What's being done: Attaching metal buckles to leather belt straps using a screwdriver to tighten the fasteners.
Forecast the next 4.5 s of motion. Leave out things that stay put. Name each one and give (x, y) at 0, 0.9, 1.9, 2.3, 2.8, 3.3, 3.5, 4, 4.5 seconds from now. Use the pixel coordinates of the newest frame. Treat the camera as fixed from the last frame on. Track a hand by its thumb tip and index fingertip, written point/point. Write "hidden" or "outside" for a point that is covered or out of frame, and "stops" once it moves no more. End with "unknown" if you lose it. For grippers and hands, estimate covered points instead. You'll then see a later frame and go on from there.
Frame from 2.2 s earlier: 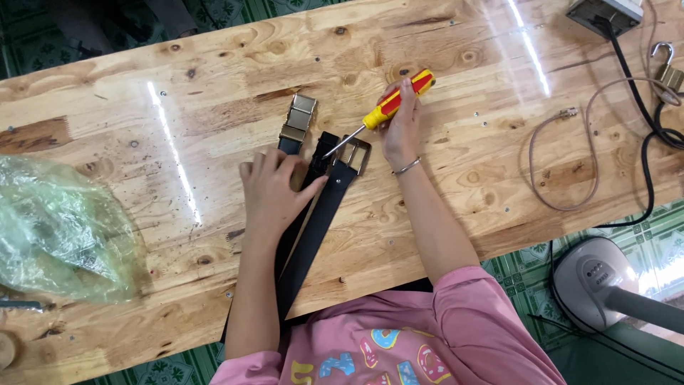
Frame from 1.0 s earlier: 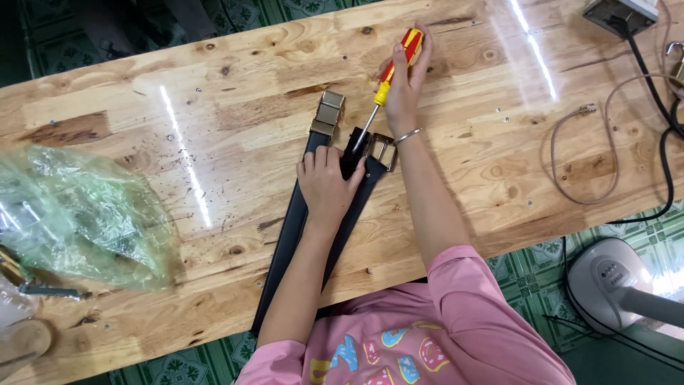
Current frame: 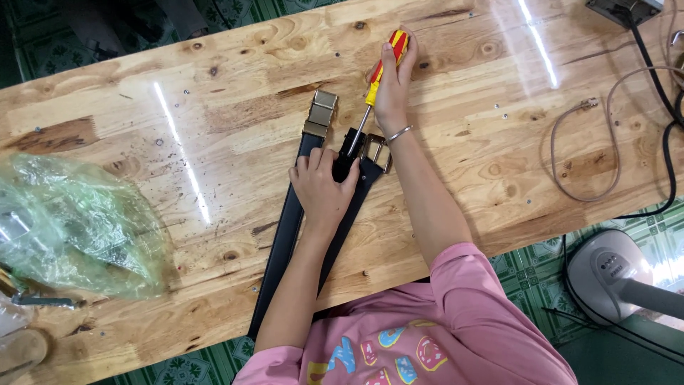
yellow and red screwdriver: (376, 83) (399, 80) (400, 135) (419, 114) (416, 113) (411, 108) (398, 95) (392, 88) (397, 89)
left hand: (356, 160)/(338, 160) (358, 160)/(339, 159) (352, 165)/(352, 154) (353, 170)/(333, 160) (353, 169)/(332, 164) stops
right hand: (389, 47)/(396, 32) (406, 34)/(409, 15) (400, 99)/(393, 87) (456, 95)/(460, 76) (453, 93)/(453, 75) (436, 77)/(427, 58) (402, 63)/(404, 55) (395, 66)/(394, 55) (401, 64)/(400, 56)

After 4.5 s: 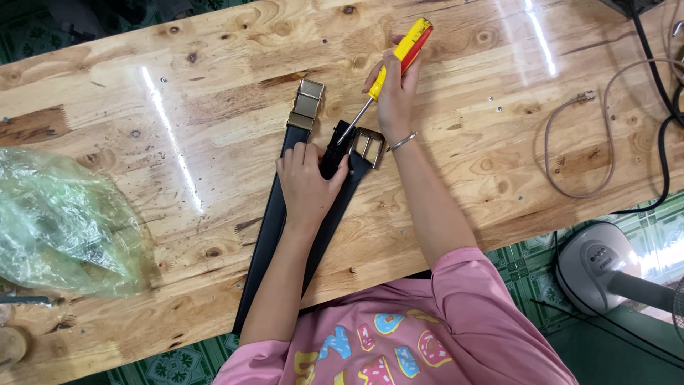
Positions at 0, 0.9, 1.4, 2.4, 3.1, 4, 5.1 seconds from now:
yellow and red screwdriver: (386, 78) (380, 78) (379, 80) (378, 78) (377, 79) (388, 79) (405, 84)
left hand: (345, 155)/(321, 159) (345, 154)/(322, 158) (345, 155)/(326, 157) (346, 154)/(324, 149) (347, 154)/(327, 147) (345, 154)/(323, 145) (335, 157)/(336, 151)
right hand: (390, 52)/(389, 42) (383, 52)/(383, 40) (385, 50)/(383, 42) (381, 50)/(375, 46) (380, 49)/(376, 43) (396, 52)/(392, 54) (427, 49)/(411, 54)

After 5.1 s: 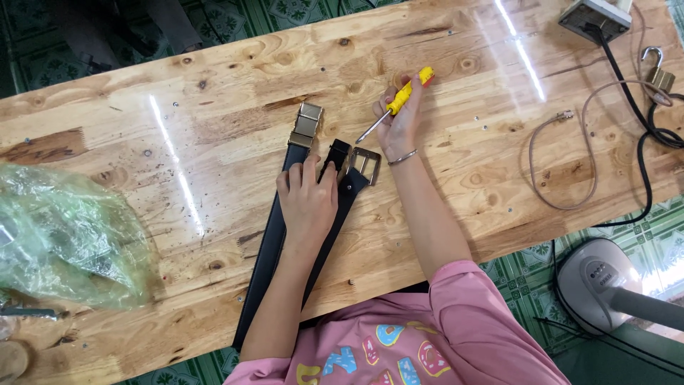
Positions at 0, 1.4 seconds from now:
right hand: (415, 74)/(401, 78) (385, 76)/(381, 76)

